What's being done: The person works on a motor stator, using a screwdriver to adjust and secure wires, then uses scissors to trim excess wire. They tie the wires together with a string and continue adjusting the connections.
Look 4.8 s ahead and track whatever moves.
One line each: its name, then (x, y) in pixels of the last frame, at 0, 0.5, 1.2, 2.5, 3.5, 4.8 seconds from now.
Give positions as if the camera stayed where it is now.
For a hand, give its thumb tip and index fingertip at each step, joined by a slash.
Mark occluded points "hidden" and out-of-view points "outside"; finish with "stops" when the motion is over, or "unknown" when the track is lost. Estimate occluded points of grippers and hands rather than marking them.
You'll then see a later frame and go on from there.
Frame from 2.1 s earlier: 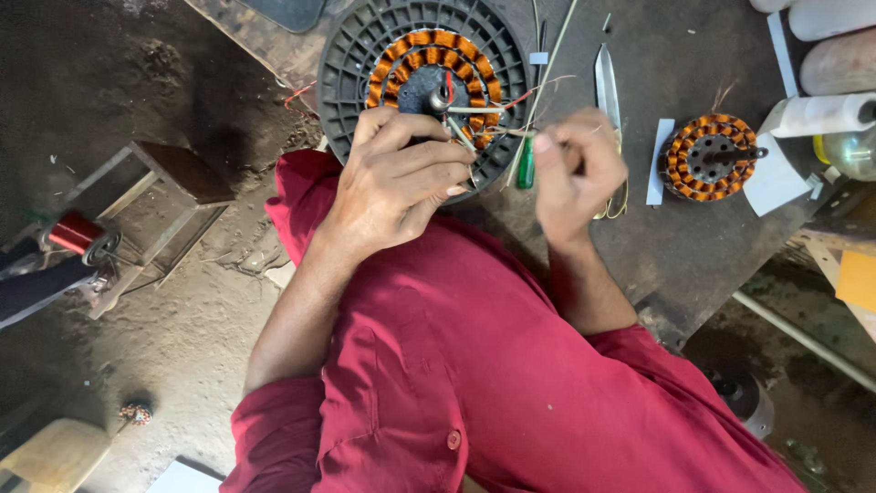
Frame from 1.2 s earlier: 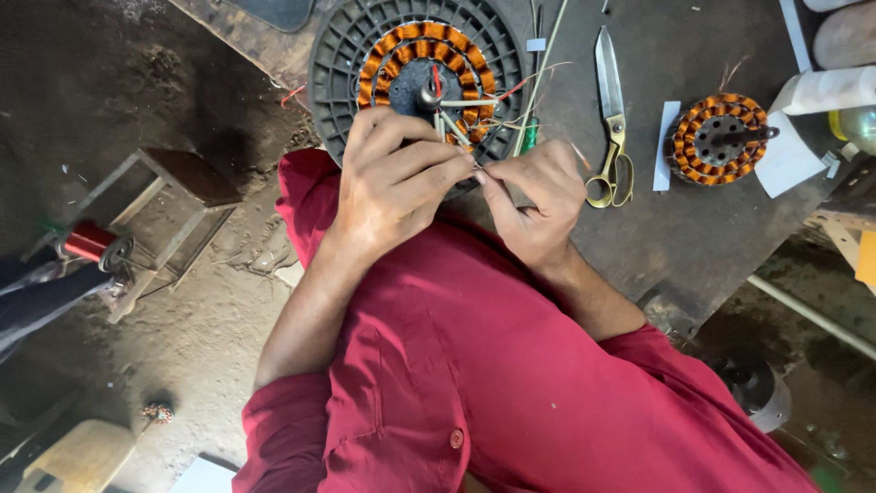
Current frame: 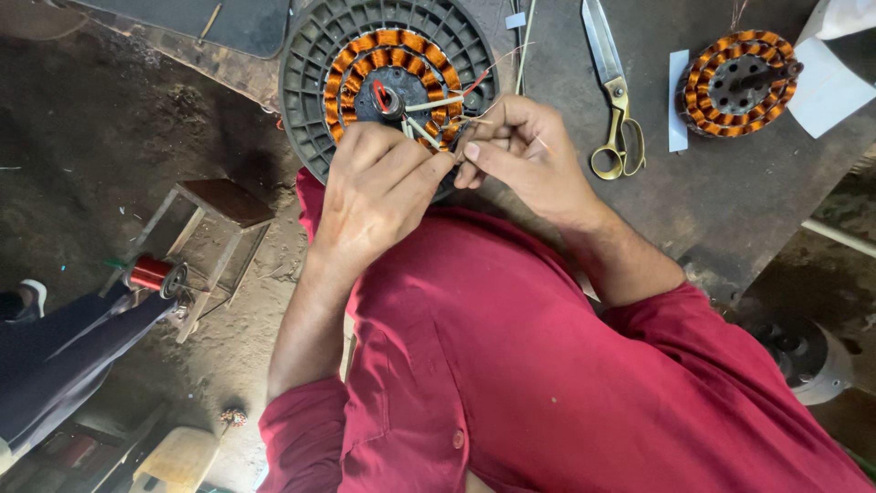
white-sleeved lead wire with copper ends: (452, 153) (450, 153) (462, 154) (457, 151) (452, 151) (443, 184)
right hand: (473, 146)/(477, 143) (462, 143)/(469, 142) (479, 157)/(484, 144) (486, 132)/(488, 138) (465, 160)/(470, 162) (508, 83)/(500, 57)

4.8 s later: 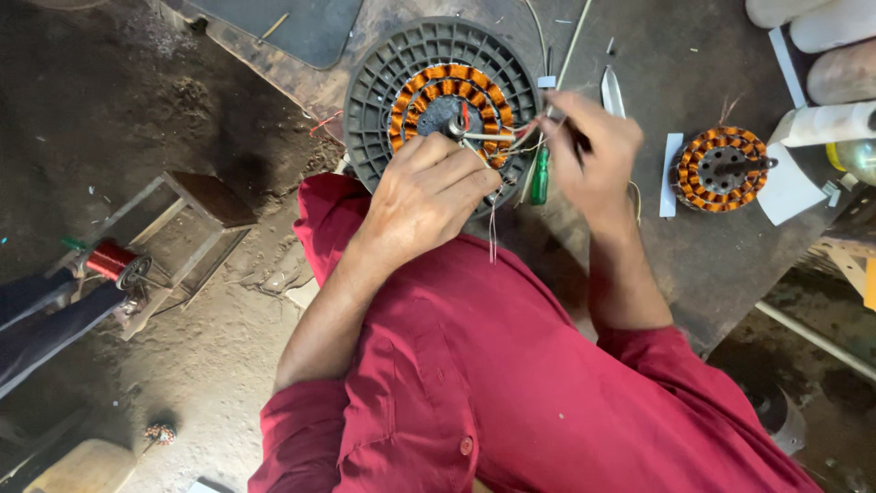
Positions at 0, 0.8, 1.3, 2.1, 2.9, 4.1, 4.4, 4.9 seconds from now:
white-sleeved lead wire with copper ends: (494, 199) (498, 182) stops
right hand: (554, 124)/(554, 100) (505, 180)/(511, 180) (526, 185)/(514, 190) (503, 202)/(499, 203) (507, 183)/(509, 183) (498, 205)/(507, 191) (496, 203)/(513, 195) (504, 189)/(513, 179)

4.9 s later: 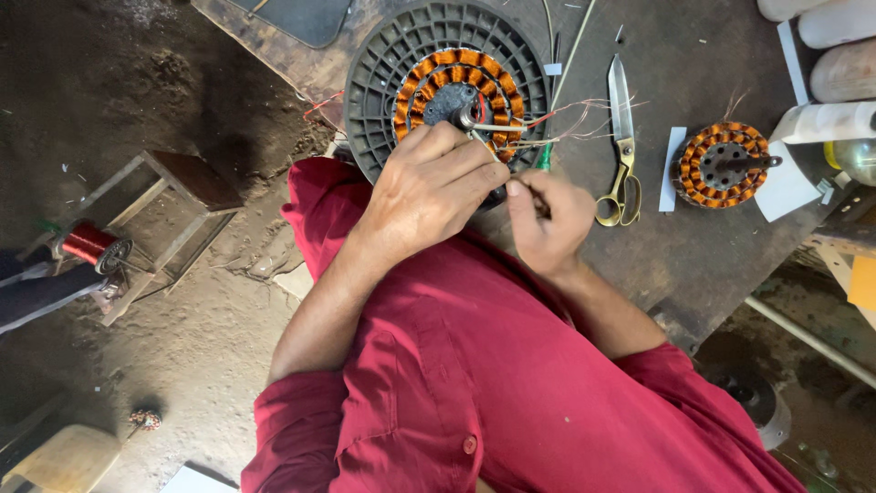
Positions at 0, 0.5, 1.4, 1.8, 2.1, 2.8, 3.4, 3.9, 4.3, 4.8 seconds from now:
right hand: (511, 182)/(522, 173) (527, 180)/(527, 178) (515, 183)/(525, 180) (514, 193)/(510, 198) (510, 187)/(520, 184) (518, 186)/(519, 184) (508, 184)/(518, 177) (514, 187)/(523, 188) (522, 174)/(521, 178) (517, 182)/(526, 184)

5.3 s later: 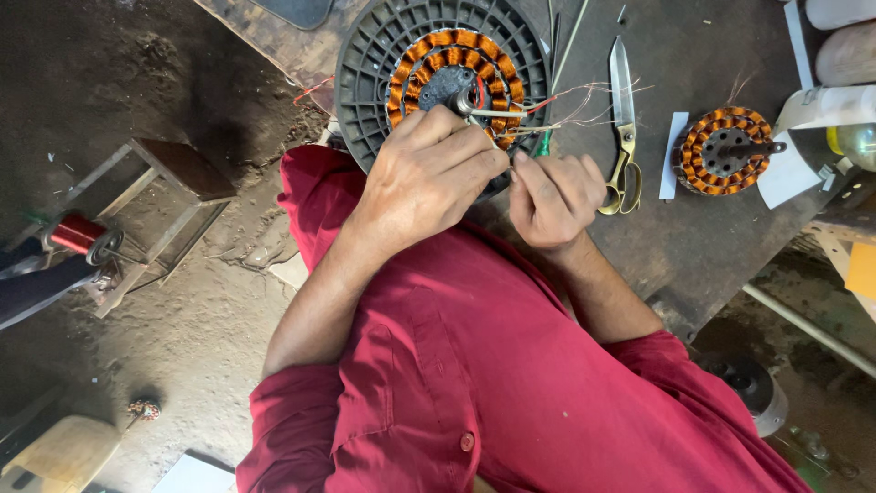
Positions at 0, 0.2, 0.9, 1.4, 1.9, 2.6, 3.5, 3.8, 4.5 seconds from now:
right hand: (515, 164)/(519, 155) (513, 169)/(519, 159) (509, 165)/(520, 164) (521, 177)/(517, 182) (518, 169)/(527, 168) (512, 186)/(529, 171) (515, 170)/(525, 177) stops

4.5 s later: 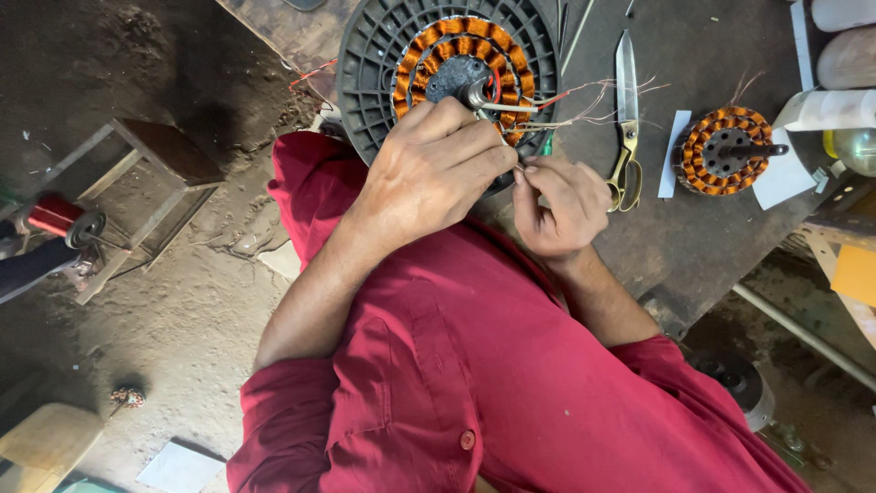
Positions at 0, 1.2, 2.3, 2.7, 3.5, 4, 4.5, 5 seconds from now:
cream-sleeved lead wire with copper strands: (546, 125) (546, 125) (546, 125) (550, 111) (555, 135) (562, 128) (564, 146) (565, 141)
left hand: (499, 170)/(507, 158) (498, 169)/(507, 156) (514, 181)/(508, 157) (475, 175)/(492, 166) (534, 161)/(555, 143) (535, 154)/(555, 138) (543, 162)/(565, 132) (540, 160)/(561, 136)
right hand: (518, 165)/(531, 170) (515, 170)/(525, 161) (576, 131)/(595, 114) (559, 123)/(582, 108) (543, 157)/(555, 139) (579, 134)/(578, 134) (562, 159)/(573, 153) (562, 148)/(574, 147)

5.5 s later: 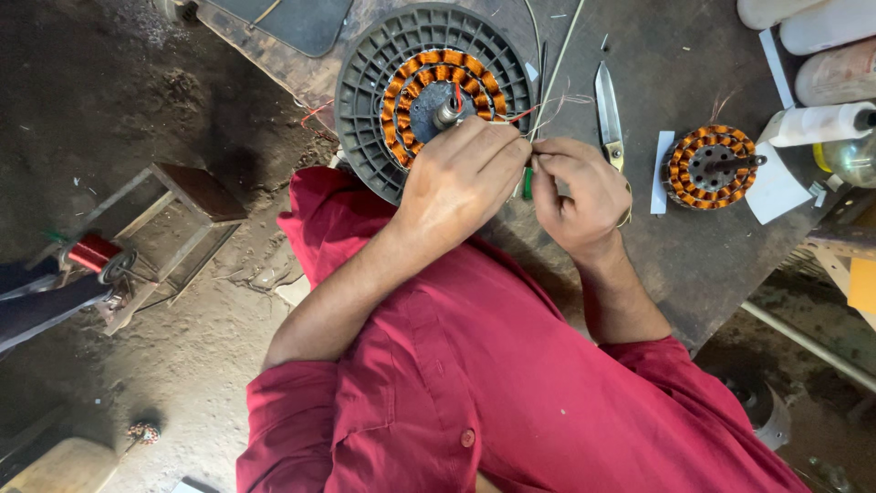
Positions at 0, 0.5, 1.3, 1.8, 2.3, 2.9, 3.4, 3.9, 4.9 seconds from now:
right hand: (537, 153)/(548, 156) (545, 143)/(548, 145) (546, 137)/(551, 142) (540, 178)/(549, 175) (559, 151)/(565, 152) (566, 145)/(591, 129) (533, 166)/(540, 163) (550, 147)/(567, 128) (542, 156)/(538, 157)

